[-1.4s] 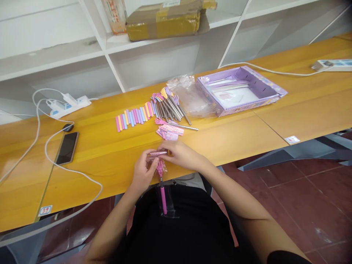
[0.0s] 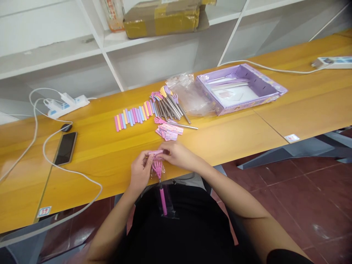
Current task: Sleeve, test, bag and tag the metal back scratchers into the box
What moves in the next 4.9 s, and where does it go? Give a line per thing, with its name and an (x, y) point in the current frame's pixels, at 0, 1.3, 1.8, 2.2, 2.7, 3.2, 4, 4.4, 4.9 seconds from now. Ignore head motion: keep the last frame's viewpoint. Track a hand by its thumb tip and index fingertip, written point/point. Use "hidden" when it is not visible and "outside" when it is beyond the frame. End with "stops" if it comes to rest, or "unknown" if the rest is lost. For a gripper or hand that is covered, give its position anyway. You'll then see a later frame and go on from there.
pink back scratcher in clear bag with tag: (161, 186) (223, 98) (213, 87) hidden hidden hidden hidden hidden hidden
pink handle sleeve: (117, 124) (117, 124) (117, 124) (117, 124) (117, 124) (117, 124) (115, 124) (114, 125) (110, 126)
left hand: (153, 155)/(154, 154) (145, 154)/(149, 150) (145, 154)/(150, 151) (146, 155)/(151, 151) (148, 156)/(152, 152) (113, 124)/(113, 124) (117, 127)/(114, 125) (116, 128)/(112, 125) (114, 129)/(107, 123)
right hand: (157, 154)/(160, 157) (216, 98)/(214, 96) (205, 77)/(206, 79) outside (179, 93)/(183, 89) (178, 105)/(176, 105) (176, 109)/(177, 109) (176, 110)/(178, 110) (166, 125)/(170, 124)

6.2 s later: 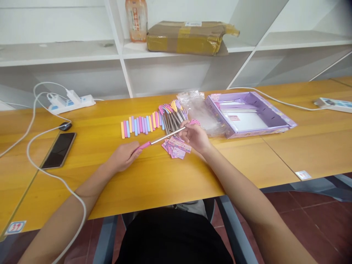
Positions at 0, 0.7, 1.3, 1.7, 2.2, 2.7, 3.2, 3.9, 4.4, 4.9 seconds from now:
pink handle sleeve: (143, 147) (142, 148) (142, 149) (142, 149) (143, 150) (143, 151) (141, 151) (143, 153) (145, 155) (146, 155)
telescopic metal back scratcher with pink claw: (173, 133) (173, 134) (173, 135) (173, 135) (173, 136) (173, 138) (170, 141) (169, 144) (167, 148) (165, 150)
left hand: (141, 149)/(137, 155) (141, 150)/(135, 156) (142, 152)/(135, 157) (143, 152)/(134, 158) (144, 153)/(135, 159) (143, 152)/(134, 159) (135, 149)/(131, 159) (136, 151)/(132, 160) (139, 152)/(135, 163) (141, 153)/(135, 164)
right hand: (185, 124)/(184, 127) (185, 126)/(182, 129) (183, 127)/(179, 131) (183, 127)/(178, 131) (179, 130)/(173, 135) (193, 119)/(177, 132) (190, 123)/(173, 136) (189, 127)/(171, 141) (183, 132)/(166, 146) (179, 136)/(162, 150)

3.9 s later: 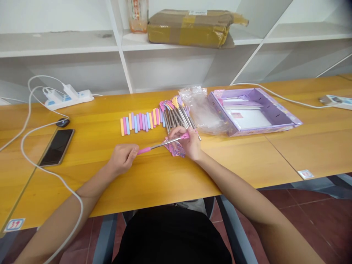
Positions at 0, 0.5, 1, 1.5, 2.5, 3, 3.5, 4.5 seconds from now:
pink handle sleeve: (143, 151) (146, 153) (147, 154) (149, 150) (103, 172) (90, 184) (131, 185) (148, 187)
telescopic metal back scratcher with pink claw: (170, 142) (168, 145) (166, 148) (165, 143) (167, 164) (168, 174) (168, 178) (162, 186)
left hand: (136, 148)/(132, 158) (139, 150)/(135, 161) (141, 150)/(135, 162) (151, 154)/(149, 156) (101, 171)/(101, 175) (88, 182)/(86, 188) (129, 184)/(127, 187) (145, 187)/(143, 191)
right hand: (191, 125)/(172, 138) (185, 130)/(167, 143) (181, 134)/(163, 148) (178, 131)/(169, 127) (238, 155)/(234, 155) (246, 162)/(249, 163) (204, 172)/(206, 175) (175, 182)/(178, 189)

